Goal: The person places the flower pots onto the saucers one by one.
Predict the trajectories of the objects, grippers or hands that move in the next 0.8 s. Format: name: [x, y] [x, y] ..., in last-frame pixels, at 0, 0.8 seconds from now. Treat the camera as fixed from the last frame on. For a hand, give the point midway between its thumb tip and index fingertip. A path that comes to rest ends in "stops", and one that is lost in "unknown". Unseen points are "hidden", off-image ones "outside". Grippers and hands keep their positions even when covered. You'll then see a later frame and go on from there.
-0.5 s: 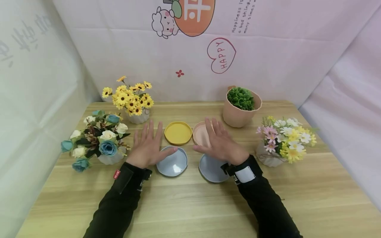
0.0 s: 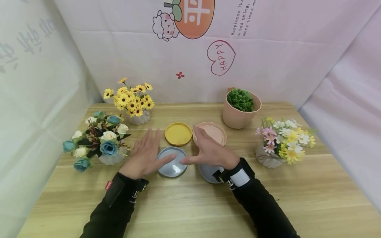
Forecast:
left hand: [170, 143] [141, 166]
right hand: [190, 142] [175, 164]

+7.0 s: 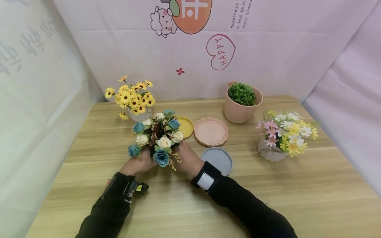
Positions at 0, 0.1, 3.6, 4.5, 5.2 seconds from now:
pot of blue and white roses: [158, 142] [157, 141] [169, 104] stops
yellow saucer: [183, 128] [183, 128] [183, 128] [183, 128] [195, 106]
left hand: [156, 152] [156, 150] [174, 114] [145, 124] [142, 108]
right hand: [171, 149] [170, 149] [177, 113] [205, 108] [202, 107]

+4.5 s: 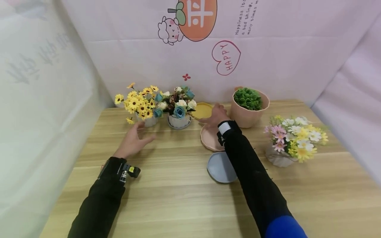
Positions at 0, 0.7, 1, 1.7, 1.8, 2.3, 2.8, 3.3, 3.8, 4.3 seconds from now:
yellow saucer: [202, 111] [202, 110] [202, 111] [203, 122] [203, 124] [197, 139] [187, 159] [188, 168] stops
left hand: [153, 129] [149, 113] [150, 112] [150, 110] [151, 110] [150, 112] [149, 112] [149, 112] [147, 116] [150, 114]
right hand: [211, 113] [208, 112] [207, 116] [209, 127] [209, 129] [204, 143] [196, 163] [197, 171] stops

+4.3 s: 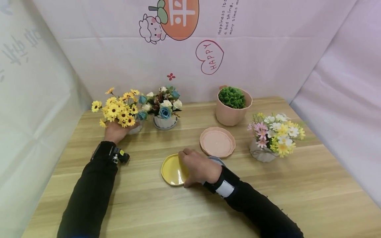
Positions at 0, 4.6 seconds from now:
pot of yellow sunflowers: [121, 112] [171, 160]

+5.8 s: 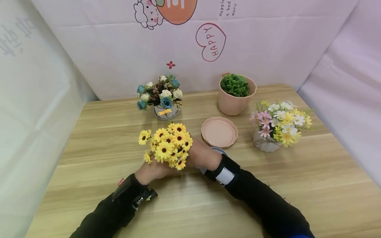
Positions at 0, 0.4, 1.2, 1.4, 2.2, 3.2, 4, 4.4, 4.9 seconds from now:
pot of yellow sunflowers: [170, 148] [167, 139] [158, 121] [157, 118] [153, 109] stops
left hand: [184, 158] [180, 150] [172, 131] [170, 128] [165, 118] [160, 118] [196, 159] [213, 162] [219, 163]
right hand: [176, 152] [174, 142] [169, 131] [167, 131] [163, 119] [169, 114] [255, 159] [277, 146] [268, 126]

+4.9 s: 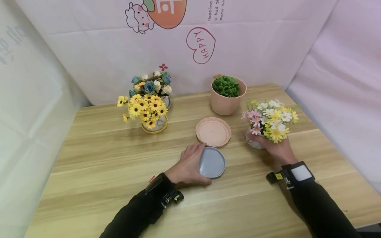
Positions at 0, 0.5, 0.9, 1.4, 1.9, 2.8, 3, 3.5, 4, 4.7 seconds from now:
blue-gray saucer: [210, 163] [208, 162] [201, 162] [189, 163] [180, 162] stops
pot of pink, white and yellow daisies: [267, 124] [267, 123] [267, 124] [268, 124] [266, 126] [245, 136] [241, 138] [229, 142] [224, 143] [201, 138]
left hand: [213, 162] [211, 162] [204, 162] [192, 164] [182, 163] stops
right hand: [259, 124] [260, 124] [260, 124] [260, 124] [258, 127] [242, 139] [240, 141] [229, 146] [221, 147] [199, 145]

